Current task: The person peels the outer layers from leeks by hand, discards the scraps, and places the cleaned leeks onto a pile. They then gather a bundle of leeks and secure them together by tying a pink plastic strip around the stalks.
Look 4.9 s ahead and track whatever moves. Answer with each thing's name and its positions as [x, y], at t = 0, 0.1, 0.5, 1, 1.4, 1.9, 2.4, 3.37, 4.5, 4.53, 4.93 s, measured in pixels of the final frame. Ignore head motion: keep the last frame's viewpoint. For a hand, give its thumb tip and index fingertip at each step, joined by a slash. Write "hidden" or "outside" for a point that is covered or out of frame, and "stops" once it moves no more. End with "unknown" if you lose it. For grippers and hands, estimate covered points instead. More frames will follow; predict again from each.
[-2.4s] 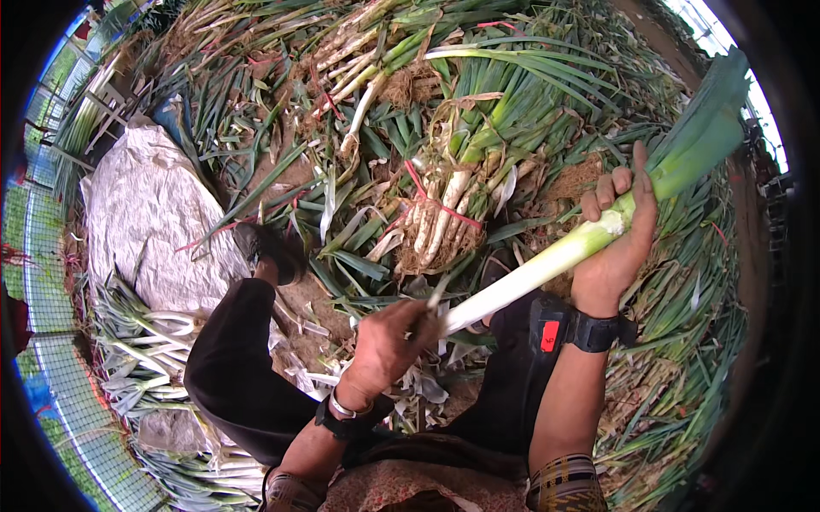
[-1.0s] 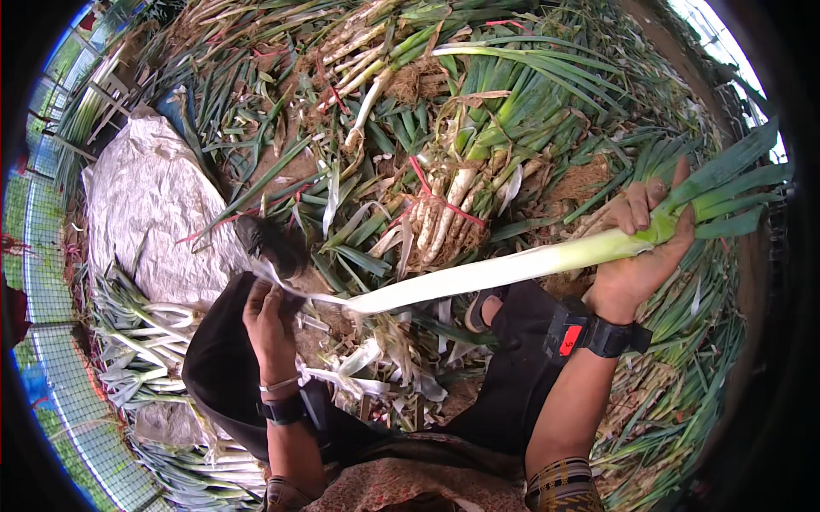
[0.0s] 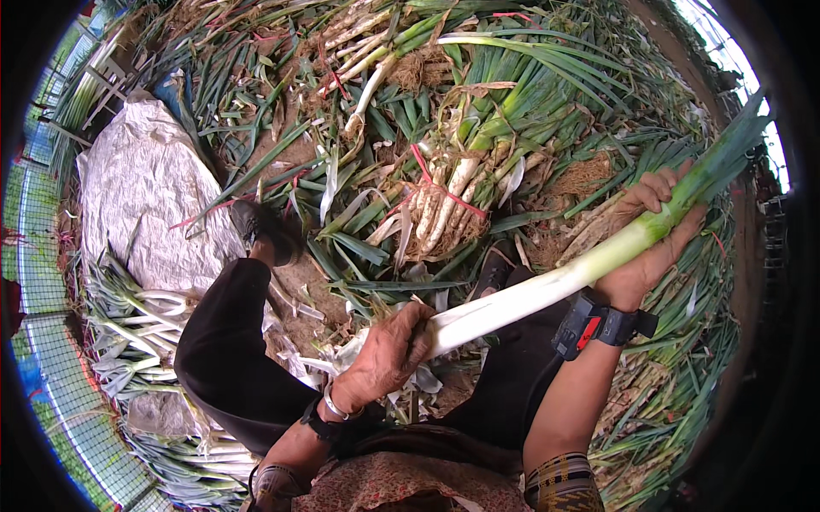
long white peeled leek: [596, 264] [595, 264] [582, 270] [589, 247] [606, 229] [606, 243] [599, 243] [566, 234] [575, 204] [574, 204] [584, 225]
strip of white leek skin: [480, 311] [461, 264] [333, 256] hidden hidden hidden hidden hidden hidden hidden hidden
left hand: [426, 335]/[428, 315] [422, 332]/[424, 320] [322, 301]/[326, 304] [419, 344]/[413, 313] [443, 331]/[438, 305] [348, 296]/[345, 297] [434, 346]/[427, 316] [301, 315]/[313, 312] [434, 320]/[434, 293] [431, 318]/[431, 294] [328, 288]/[338, 283]
right hand: [703, 208]/[688, 160] [703, 208]/[685, 155] [702, 211]/[691, 171] [681, 203]/[664, 166] [663, 196]/[653, 157] [670, 190]/[666, 169] [671, 200]/[667, 174] [646, 184]/[638, 184] [596, 159]/[608, 150] [597, 158]/[608, 150] [638, 169]/[641, 164]

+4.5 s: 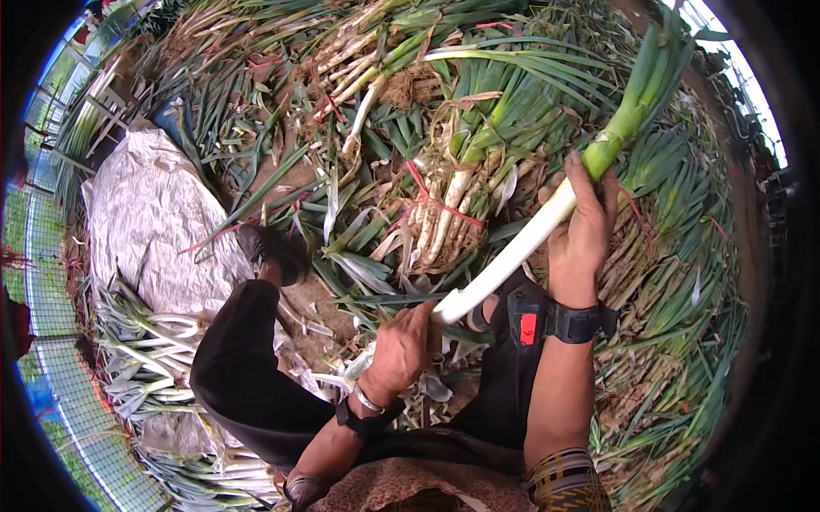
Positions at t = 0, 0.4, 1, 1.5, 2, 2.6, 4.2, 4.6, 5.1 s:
long white peeled leek: [559, 205] [570, 224] [574, 223] [561, 241] [578, 231] [574, 239] [218, 440] [126, 378] [137, 374]
left hand: [433, 325]/[431, 302] [334, 302]/[343, 298] [423, 335]/[415, 315] [308, 348]/[321, 352] [408, 333]/[404, 298] [409, 346]/[406, 326] [304, 417]/[282, 383] [214, 416]/[201, 410] [189, 396]/[175, 380]
right hand: [575, 159]/[588, 150] [617, 164]/[621, 159] [618, 168]/[621, 167] [637, 177]/[628, 183] [626, 176]/[619, 185] [641, 176]/[633, 173] [160, 103]/outside [492, 194]/[486, 121] [616, 269]/[609, 232]

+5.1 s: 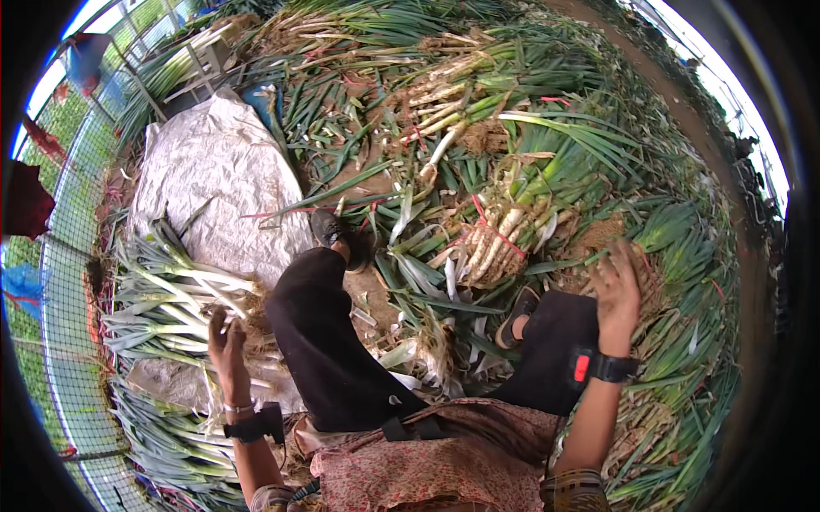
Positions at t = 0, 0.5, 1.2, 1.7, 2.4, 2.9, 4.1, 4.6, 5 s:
bundle of unpeeled leeks: [525, 201] [525, 201] [525, 201] [525, 195] [534, 176] [545, 193] [534, 183] stops
pink plastic strip: [487, 225] [487, 225] [487, 225] [480, 230] [515, 168] [539, 182] [526, 197] [528, 371] [472, 343]
left hand: [230, 327]/[217, 311] [366, 221]/[364, 199] [455, 260]/[447, 244] [418, 287]/[422, 295] [471, 258]/[485, 254] [515, 202]/[528, 198] [491, 211]/[487, 200] [502, 378]/[519, 315] [486, 337]/[492, 310]
right hand: [624, 256]/[619, 237] [626, 231]/[619, 217] [495, 255]/[496, 237] [492, 243]/[496, 243] [517, 232]/[528, 213] [567, 211]/[574, 214] [591, 205]/[587, 197] [588, 316]/[594, 312] [520, 328]/[526, 304]

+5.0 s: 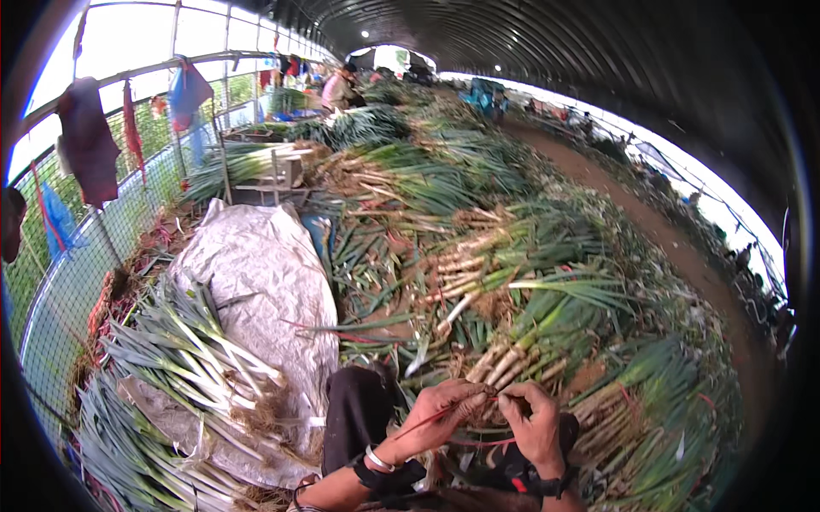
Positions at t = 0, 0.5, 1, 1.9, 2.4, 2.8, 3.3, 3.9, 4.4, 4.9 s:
pink plastic strip: [471, 403] [419, 388] [452, 422] [504, 384] [522, 385] [542, 385] [502, 395] [506, 387] [488, 407] [495, 396]
left hand: [480, 403]/[484, 392] [417, 356]/[429, 361] [424, 385]/[433, 370] [452, 386]/[449, 364] [476, 426]/[476, 417] [460, 436]/[460, 407] [449, 404]/[445, 401] [491, 451]/[499, 443] [469, 412]/[470, 409] [476, 420]/[474, 411]
right hand: [501, 399]/[506, 388] [449, 428]/[446, 417] [462, 436]/[464, 427] [497, 399]/[488, 399] [516, 390]/[508, 390] [543, 384]/[535, 382] [517, 395]/[520, 392] [499, 389]/[501, 385] [477, 417]/[482, 409] [492, 397]/[494, 389]

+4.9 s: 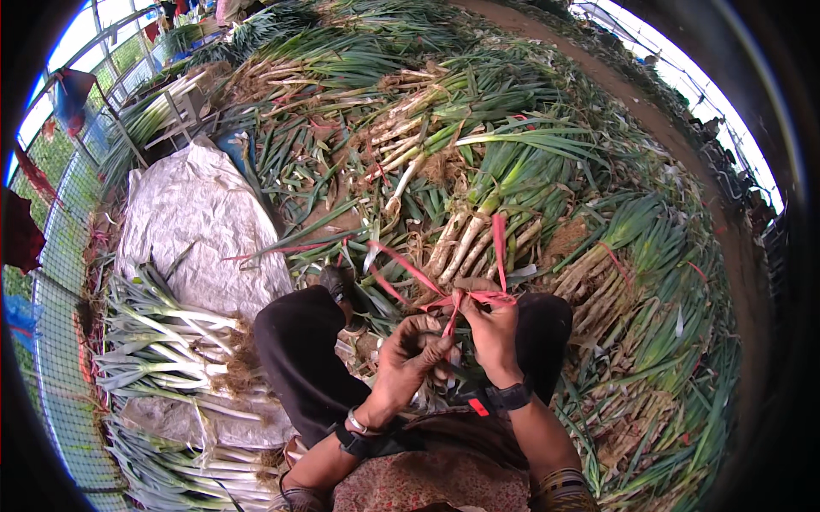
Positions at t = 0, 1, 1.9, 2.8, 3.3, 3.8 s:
pink plastic strip: [461, 298] [451, 315] [433, 317] [440, 323] stops
left hand: [442, 338]/[438, 323] [412, 323]/[409, 298] [419, 325]/[424, 319] [419, 331]/[423, 327] [425, 334]/[418, 328] [417, 329]/[411, 314]
right hand: [457, 298]/[458, 287] [445, 322]/[451, 314] [446, 337]/[442, 318] [444, 332]/[444, 319] [430, 337]/[432, 325] [440, 330]/[441, 317]

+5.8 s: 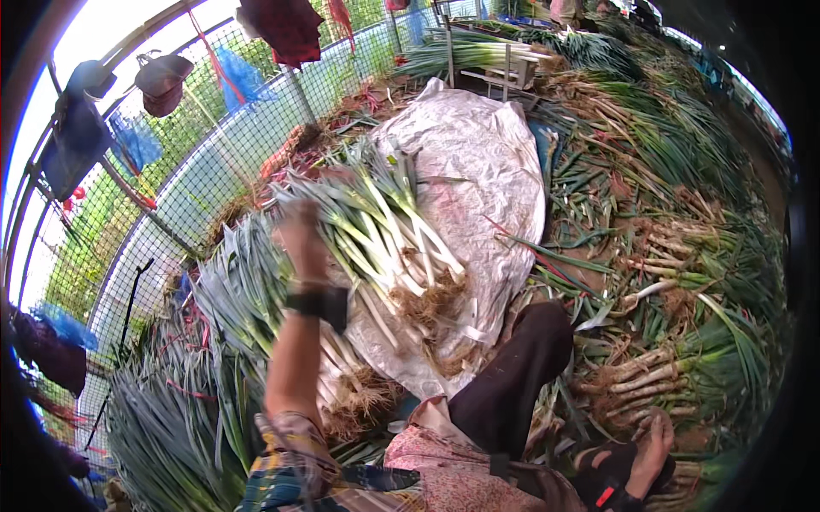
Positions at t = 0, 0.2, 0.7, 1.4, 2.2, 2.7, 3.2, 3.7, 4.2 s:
thick leafy leek: hidden hidden hidden [667, 372] [703, 358] [710, 384] [704, 423] [706, 437] [706, 412]
left hand: [333, 233]/[341, 233] [220, 253]/[221, 255] [539, 199]/[543, 187] [624, 387]/[615, 374] [640, 409]/[633, 388] [614, 417]/[625, 386] [677, 436]/[694, 406] [566, 386]/[574, 376] [624, 445]/[626, 425]
right hand: [659, 414]/[655, 408] [661, 407]/[657, 399] [724, 435]/[725, 424] [717, 428]/[712, 427] [701, 390]/[696, 385] [701, 398]/[724, 385] [710, 427]/[718, 420] [727, 449]/[728, 438] [728, 422]/[723, 409]

